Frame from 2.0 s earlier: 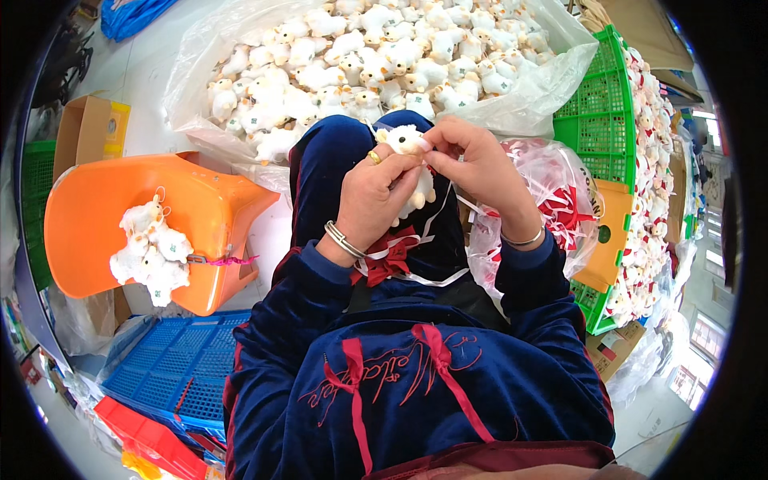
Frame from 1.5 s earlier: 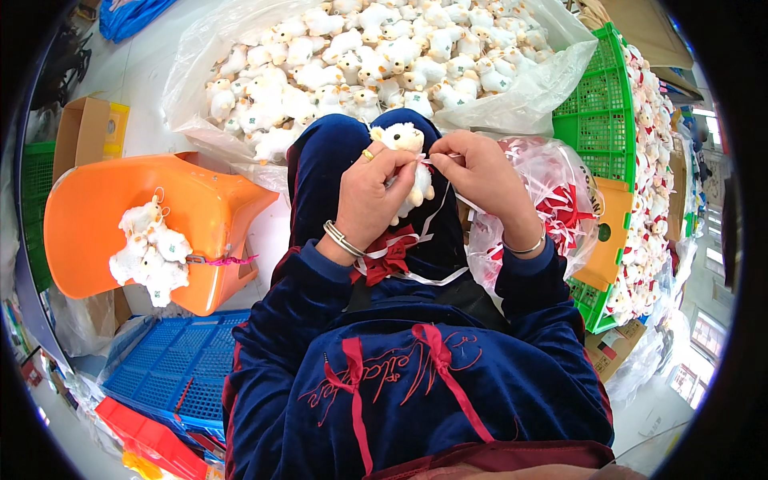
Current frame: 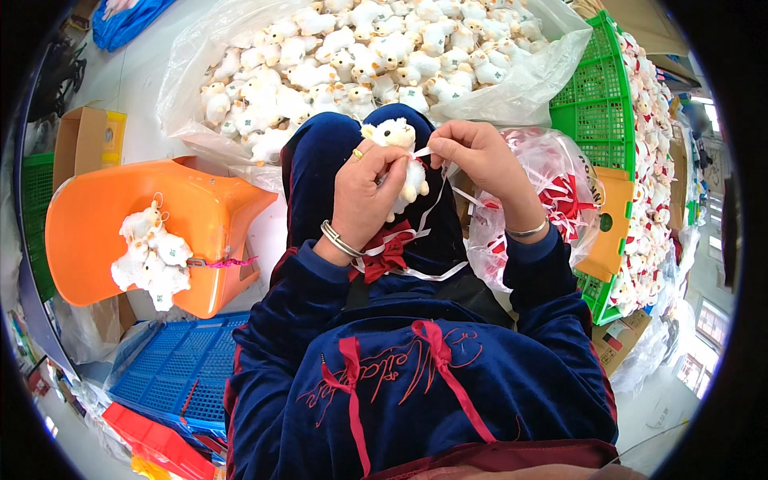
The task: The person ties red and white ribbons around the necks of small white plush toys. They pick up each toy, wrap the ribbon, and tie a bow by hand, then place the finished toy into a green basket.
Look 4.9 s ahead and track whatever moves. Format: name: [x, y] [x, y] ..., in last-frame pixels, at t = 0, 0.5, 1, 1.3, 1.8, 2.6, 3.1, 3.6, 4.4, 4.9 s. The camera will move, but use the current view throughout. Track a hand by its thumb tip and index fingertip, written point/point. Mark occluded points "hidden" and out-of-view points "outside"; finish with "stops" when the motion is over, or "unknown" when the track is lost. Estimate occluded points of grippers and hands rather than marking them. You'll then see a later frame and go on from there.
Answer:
red ribbon with white ties: [419, 154] [413, 169] [417, 159] [416, 160] [418, 164] [409, 159] [391, 157] [407, 155] stops
left hand: [404, 162]/[404, 156] [402, 162]/[401, 159] [403, 165]/[403, 159] [405, 170]/[407, 162] [405, 179]/[408, 172] [393, 167]/[390, 159] [400, 162]/[398, 153] stops
right hand: [430, 147]/[426, 155] [407, 163]/[415, 176] [430, 160]/[428, 157] [423, 153]/[427, 157] [429, 157]/[432, 158] [419, 180]/[418, 188] [409, 156]/[409, 147] [416, 158]/[409, 148] [413, 160]/[403, 150] [410, 154]/[404, 147]

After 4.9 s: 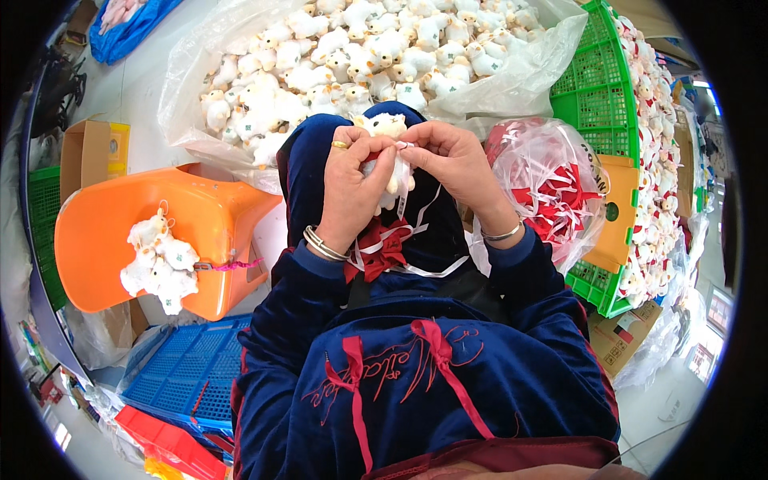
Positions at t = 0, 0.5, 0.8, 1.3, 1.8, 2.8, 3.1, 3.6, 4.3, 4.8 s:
red ribbon with white ties: [398, 148] [405, 150] [408, 157] [406, 157] [384, 156] [390, 152] stops

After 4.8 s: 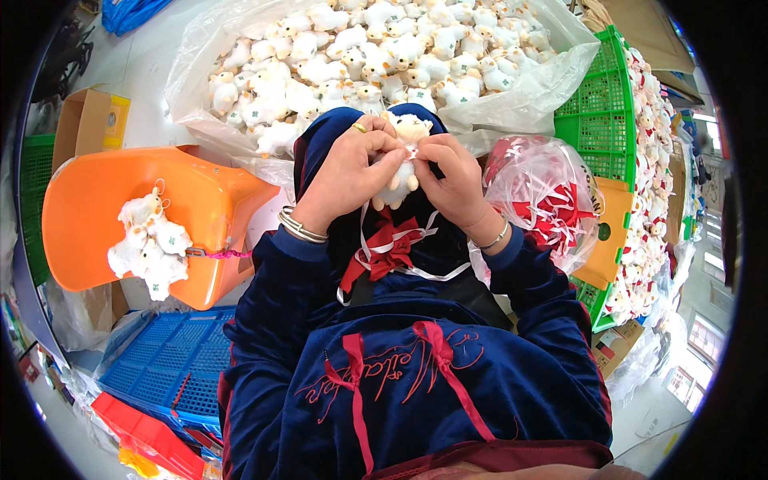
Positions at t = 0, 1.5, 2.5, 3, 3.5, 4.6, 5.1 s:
small white plush lamb: [402, 160] [409, 158] [403, 160] [405, 164] [398, 165] [386, 163] [383, 163]
red ribbon with white ties: [410, 150] [417, 150] [411, 154] [414, 158] [407, 161] [386, 160] [381, 158]
left hand: [403, 157]/[399, 156] [397, 151]/[393, 144] [397, 157]/[392, 151] [403, 147]/[397, 152] [396, 158]/[387, 160] [379, 160]/[369, 172] [373, 158]/[372, 162]
right hand: [414, 159]/[419, 152] [439, 154]/[441, 147] [418, 166]/[417, 156] [420, 159]/[419, 164] [416, 155]/[415, 162] [396, 155]/[392, 159] [392, 157]/[391, 160]

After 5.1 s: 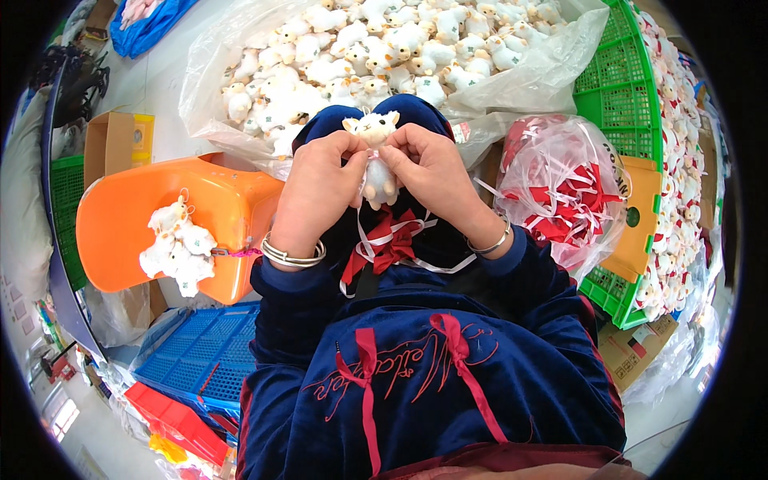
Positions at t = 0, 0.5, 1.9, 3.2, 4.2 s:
small white plush lamb: [376, 158] [375, 160] [378, 159] [458, 146] hidden
red ribbon with white ties: [373, 154] [375, 154] [381, 163] [471, 119] hidden
left hand: [363, 155]/[365, 158] [371, 153]/[366, 161] [357, 151]/[370, 165] [370, 174]/[370, 150] [325, 181]/[334, 180]
right hand: [383, 152]/[385, 154] [383, 152]/[386, 155] [404, 137]/[391, 158] [475, 133]/[478, 120] [397, 237]/[392, 218]

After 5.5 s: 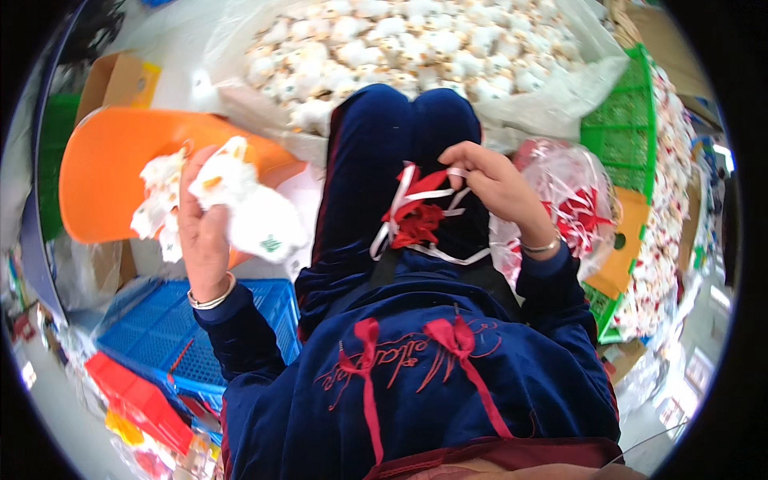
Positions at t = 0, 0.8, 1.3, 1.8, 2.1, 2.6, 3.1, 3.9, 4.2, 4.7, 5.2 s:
small white plush lamb: [248, 206] [398, 148] [422, 228] [426, 235] [440, 226] [457, 236] [455, 232] [438, 196] [430, 191] [428, 192] [423, 188]
red ribbon with white ties: [430, 187] [435, 193] [566, 93] [431, 199] [426, 174] [430, 208] [434, 205] [414, 192] [409, 190] [407, 190] [403, 187]
left hand: [218, 202]/[207, 150] [418, 160]/[383, 133] [438, 259]/[423, 198] [445, 263]/[431, 220] [463, 250]/[446, 207] [433, 210]/[436, 207] [441, 215]/[441, 206] [435, 200]/[424, 187] [432, 194]/[422, 188] [429, 197]/[420, 189] [420, 196]/[403, 189]
right hand: [468, 176]/[446, 167] [467, 197]/[461, 183] [572, 137]/[568, 122] [464, 231]/[453, 221] [446, 251]/[450, 207] [465, 263]/[456, 205] [462, 256]/[457, 191] [440, 208]/[456, 181] [450, 210]/[455, 192] [451, 196]/[455, 191] [448, 194]/[456, 189]

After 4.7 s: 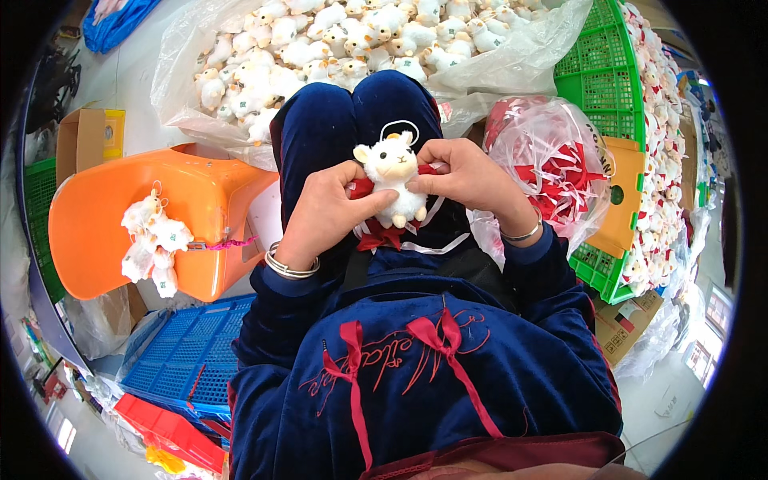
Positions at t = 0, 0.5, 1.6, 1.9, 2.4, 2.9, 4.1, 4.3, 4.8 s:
red ribbon with white ties: [362, 187] [358, 184] [363, 184] [364, 178] [392, 167] [390, 163] [378, 161] [387, 161] [395, 155]
left hand: [386, 190]/[376, 182] [378, 189]/[361, 186] [378, 186]/[359, 189] [371, 181]/[365, 181] [378, 166]/[383, 174] [390, 181]/[392, 171] [390, 167]/[387, 164] stops
right hand: [410, 183]/[417, 176] [406, 182]/[416, 173] [404, 177]/[407, 170] [395, 177]/[396, 169] [392, 179]/[386, 170] [390, 174]/[382, 169] [397, 159]/[400, 153] [405, 142]/[408, 143] [409, 125]/[405, 126]

